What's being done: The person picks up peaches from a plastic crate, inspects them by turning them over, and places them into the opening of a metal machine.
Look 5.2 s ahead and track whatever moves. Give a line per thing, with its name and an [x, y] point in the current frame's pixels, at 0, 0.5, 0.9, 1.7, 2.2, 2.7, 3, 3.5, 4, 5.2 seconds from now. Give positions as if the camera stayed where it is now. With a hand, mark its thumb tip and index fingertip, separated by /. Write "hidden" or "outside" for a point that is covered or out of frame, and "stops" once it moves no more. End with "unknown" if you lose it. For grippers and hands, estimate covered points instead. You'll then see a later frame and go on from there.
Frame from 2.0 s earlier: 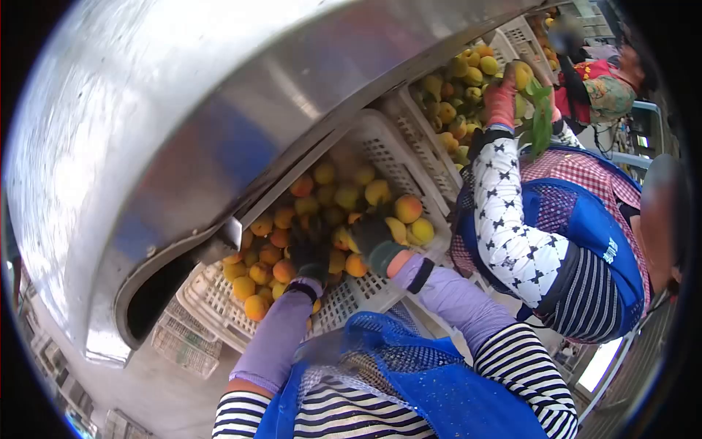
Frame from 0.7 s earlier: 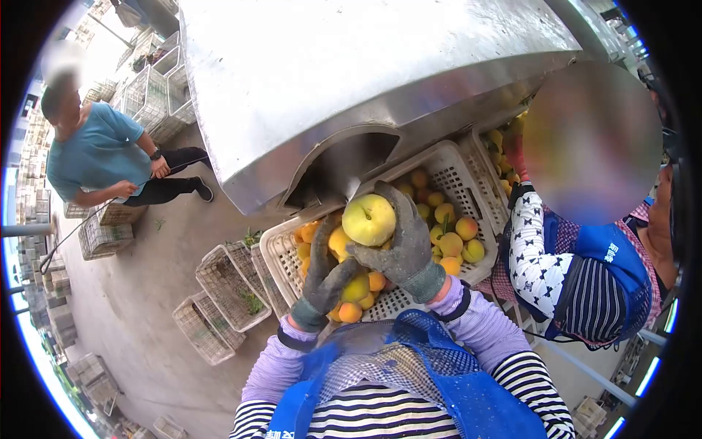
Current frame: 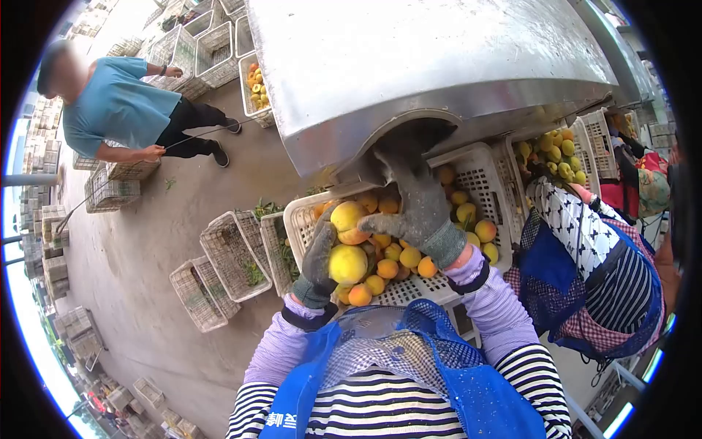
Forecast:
yellow-orange peach: [350, 221] [380, 221] [378, 164] hidden hidden hidden hidden hidden hidden hidden
yellow peach: [347, 263] [361, 265] [362, 236] [379, 224] hidden hidden hidden hidden hidden hidden
yellow peach: hidden hidden hidden hidden hidden hidden [406, 242] [401, 207] hidden hidden
yellow-orange peach: hidden hidden hidden hidden hidden hidden [378, 245] [375, 236] [357, 228] hidden
left hand: [333, 223]/[353, 207] [353, 222]/[373, 208] [369, 222]/[366, 195] [355, 208]/[381, 200] [336, 213]/[356, 215] [381, 252]/[376, 246] [380, 236]/[384, 231] [368, 224]/[375, 205] [350, 228]/[353, 203] [370, 238]/[363, 226]
right hand: [363, 210]/[378, 153] [386, 240]/[405, 191] [370, 178]/[390, 136] [373, 247]/[385, 187] [355, 145]/[380, 121] [403, 249]/[401, 247] [406, 256]/[400, 232] [388, 230]/[413, 174] [357, 169]/[374, 138] [387, 160]/[409, 136]

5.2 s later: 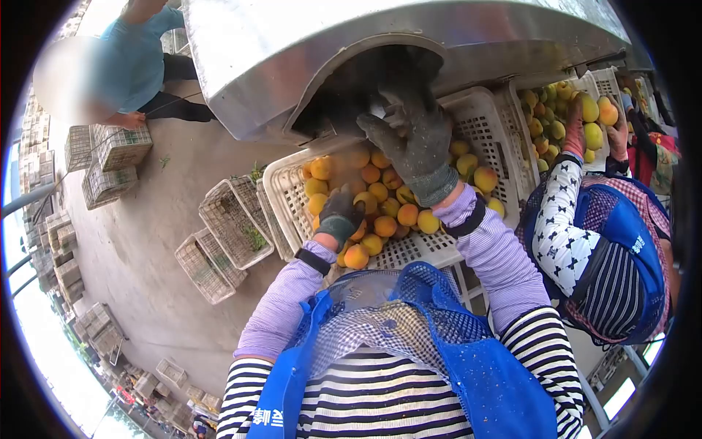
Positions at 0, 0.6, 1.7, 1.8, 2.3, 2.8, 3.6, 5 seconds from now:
yellow peach: hidden [383, 180] [356, 123] hidden hidden hidden hidden hidden
orange blushed peach: hidden [375, 224] [348, 222] [348, 220] [405, 185] [405, 188] [348, 101] hidden
yellow peach: hidden [471, 202] [471, 202] [471, 202] [471, 202] [471, 202] [471, 202] [435, 187]
left hand: [359, 201]/[352, 188] [378, 231]/[377, 205] [356, 215]/[348, 171] [358, 217]/[346, 170] [347, 155]/[400, 143] [375, 180]/[402, 163] [320, 170]/[328, 159] [376, 207]/[382, 202]
right hand: [359, 122]/[385, 91] [382, 186]/[377, 170] [342, 141]/[365, 94] [330, 122]/[352, 82] [391, 220]/[417, 145] [402, 239]/[448, 158] [339, 117]/[360, 81] [434, 201]/[432, 173]

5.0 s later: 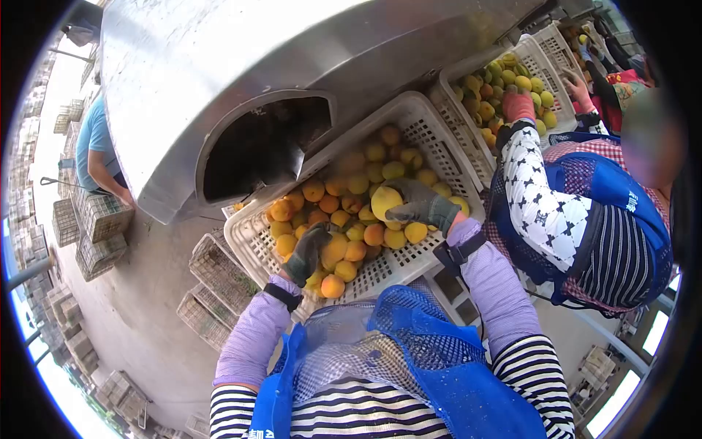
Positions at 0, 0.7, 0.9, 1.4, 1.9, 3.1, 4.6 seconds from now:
yellow peach: [386, 203] [272, 188] [268, 174] hidden hidden hidden hidden
yellow-orange peach: [332, 250] [287, 265] [286, 272] [271, 233] [275, 194] hidden hidden
yellow peach: hidden hidden hidden hidden hidden [459, 205] [270, 170]
left hand: [332, 238]/[339, 231] [261, 240]/[258, 214] [260, 247]/[268, 226] [247, 228]/[276, 207] [254, 222]/[258, 194] [413, 255]/[416, 231] [214, 291]/[252, 227]
right hand: [388, 218]/[383, 188] [269, 208]/[272, 160] [269, 185]/[277, 151] [281, 259]/[268, 191] [272, 221]/[284, 164] [447, 216]/[452, 200] [263, 192]/[278, 133]

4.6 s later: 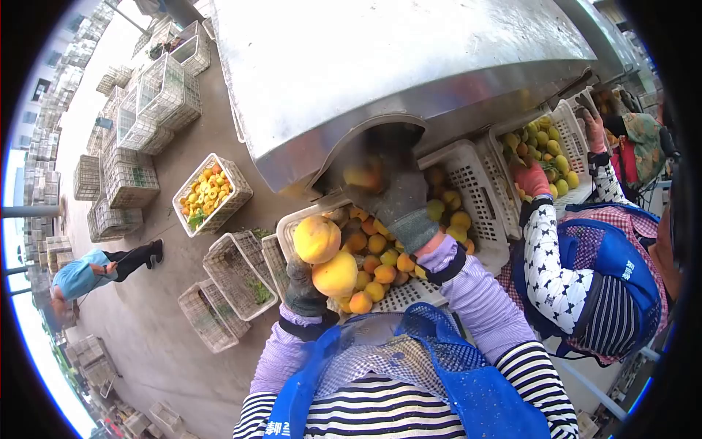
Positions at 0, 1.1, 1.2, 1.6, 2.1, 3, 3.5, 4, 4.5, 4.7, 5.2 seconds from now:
yellow-orange peach: [317, 238] [359, 238] [351, 258] [362, 199] [346, 147] hidden hidden hidden hidden hidden hidden
orange blushed peach: [335, 273] [345, 289] [345, 295] [352, 257] [336, 243] [364, 230] hidden hidden hidden hidden hidden
yellow peach: hidden hidden hidden hidden hidden hidden hidden hidden [384, 229] [383, 243] [348, 177]
yellow-green peach: hidden hidden hidden hidden hidden hidden hidden hidden [373, 261] [368, 279] [347, 265]
left hand: [293, 262]/[328, 220] [336, 261]/[342, 222] [345, 259]/[356, 236] [343, 226]/[347, 202] [333, 232]/[324, 206] [343, 231]/[352, 208] [358, 242]/[345, 224] [383, 245]/[383, 237] [376, 233]/[379, 218] [371, 261]/[373, 227] [330, 234]/[335, 213]
right hand: [351, 192]/[375, 149] [361, 270]/[360, 206] [362, 277]/[343, 221] [347, 223]/[373, 172] [336, 157]/[354, 136] [356, 261]/[377, 197] [347, 172]/[370, 133] [394, 212]/[396, 215] [387, 254]/[387, 211] [379, 272]/[390, 216] [339, 184]/[361, 153]

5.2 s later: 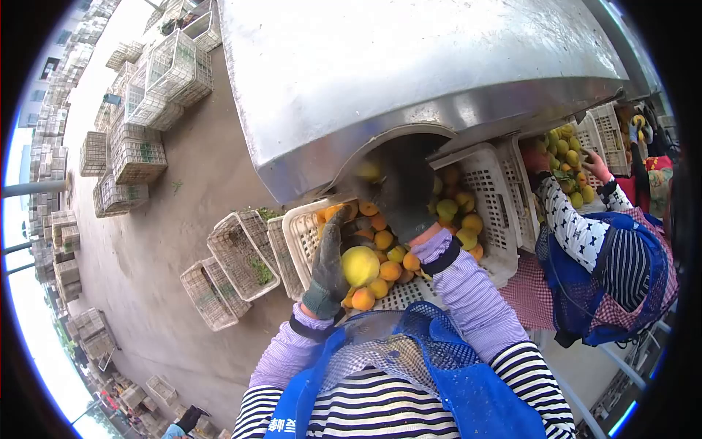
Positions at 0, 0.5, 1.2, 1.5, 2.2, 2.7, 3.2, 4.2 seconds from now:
yellow-green peach: [360, 266] [379, 241] hidden hidden hidden hidden hidden hidden
yellow peach: hidden hidden hidden hidden hidden [434, 244] [402, 268] hidden
yellow-orange peach: hidden hidden hidden hidden hidden [397, 257] [361, 250] [375, 223]
red blushed peach: hidden hidden hidden hidden hidden [394, 294] [364, 292] [359, 262]
left hand: [345, 232]/[350, 209] [358, 237]/[371, 216] [342, 223]/[368, 222] [399, 223]/[393, 207] [412, 205]/[408, 198] [391, 271]/[397, 243] [353, 266]/[360, 233] [347, 210]/[371, 202]
right hand: [358, 178]/[384, 148] [366, 266]/[383, 213] [349, 165]/[362, 141] [408, 218]/[411, 204] [445, 183]/[441, 174] [449, 244]/[441, 218] [394, 293]/[407, 240] [379, 253]/[369, 193]

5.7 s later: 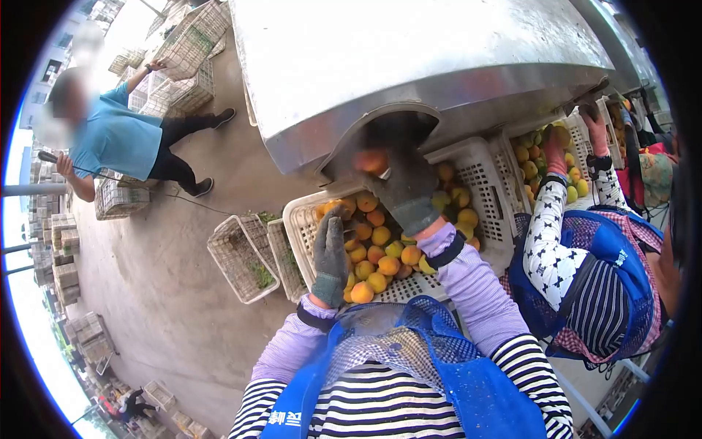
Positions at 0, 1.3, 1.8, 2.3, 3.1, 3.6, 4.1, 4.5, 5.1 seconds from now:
orange blushed peach: hidden [402, 230] [365, 176] hidden hidden hidden hidden hidden hidden
yellow-orange peach: hidden [389, 253] [357, 251] [344, 237] [359, 156] hidden hidden hidden hidden
orange peach: hidden hidden hidden hidden hidden hidden hidden [395, 220] [398, 258]
left hand: [336, 221]/[341, 206] [391, 234]/[393, 217] [340, 223]/[348, 206] [348, 242]/[338, 213] [332, 230]/[329, 217] [358, 214]/[333, 210] [362, 222]/[346, 216] [380, 246]/[372, 220] [342, 245]/[384, 241]
right hand: [357, 177]/[382, 138] [396, 244]/[406, 216] [358, 186]/[377, 160] [342, 173]/[359, 143] [348, 165]/[369, 132] [399, 224]/[399, 215] [396, 208]/[394, 195] [403, 228]/[395, 221] [416, 251]/[397, 236]

